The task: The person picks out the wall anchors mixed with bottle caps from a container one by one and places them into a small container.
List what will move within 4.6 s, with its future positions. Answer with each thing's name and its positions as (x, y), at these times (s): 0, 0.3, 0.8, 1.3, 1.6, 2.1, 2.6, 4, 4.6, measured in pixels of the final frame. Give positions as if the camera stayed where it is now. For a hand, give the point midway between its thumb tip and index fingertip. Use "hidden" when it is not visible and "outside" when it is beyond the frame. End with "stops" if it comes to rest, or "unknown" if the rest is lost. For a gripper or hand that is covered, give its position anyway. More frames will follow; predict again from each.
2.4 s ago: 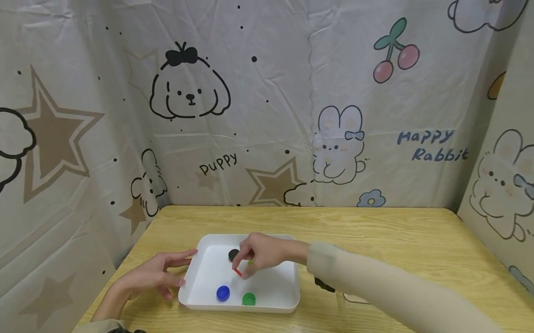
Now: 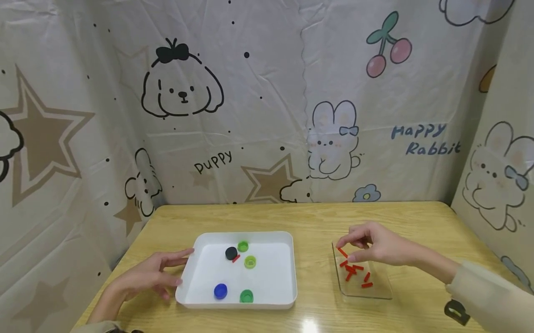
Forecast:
red wall anchor: (342, 252) (353, 252) (360, 253) (361, 255) (360, 262) hidden hidden hidden hidden
right hand: (339, 251) (349, 252) (356, 252) (356, 254) (357, 255) (345, 248) (292, 253) (241, 260) (240, 262)

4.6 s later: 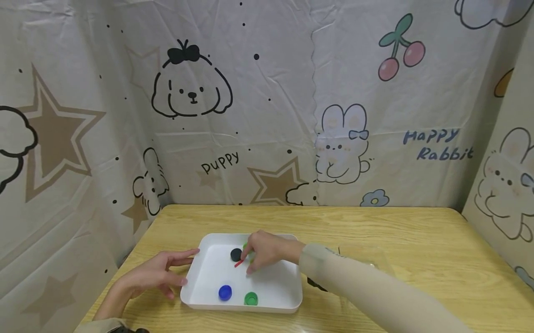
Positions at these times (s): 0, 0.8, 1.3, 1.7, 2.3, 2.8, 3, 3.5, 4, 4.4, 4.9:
red wall anchor: (239, 263) (239, 268) (240, 270) (240, 271) (239, 273) (236, 274) (235, 273) (239, 271) (252, 266) (266, 259) (288, 256)
right hand: (245, 264) (243, 268) (240, 268) (240, 269) (238, 271) (237, 271) (237, 270) (239, 269) (252, 264) (265, 258) (287, 256)

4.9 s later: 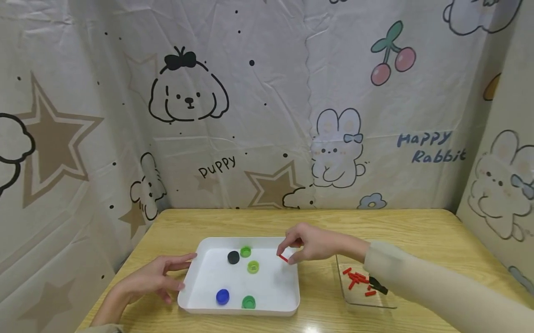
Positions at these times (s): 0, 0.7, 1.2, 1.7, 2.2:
red wall anchor: (285, 258) (312, 258) (330, 257) (341, 261) (353, 269)
right hand: (283, 258) (308, 258) (325, 256) (338, 260) (350, 268)

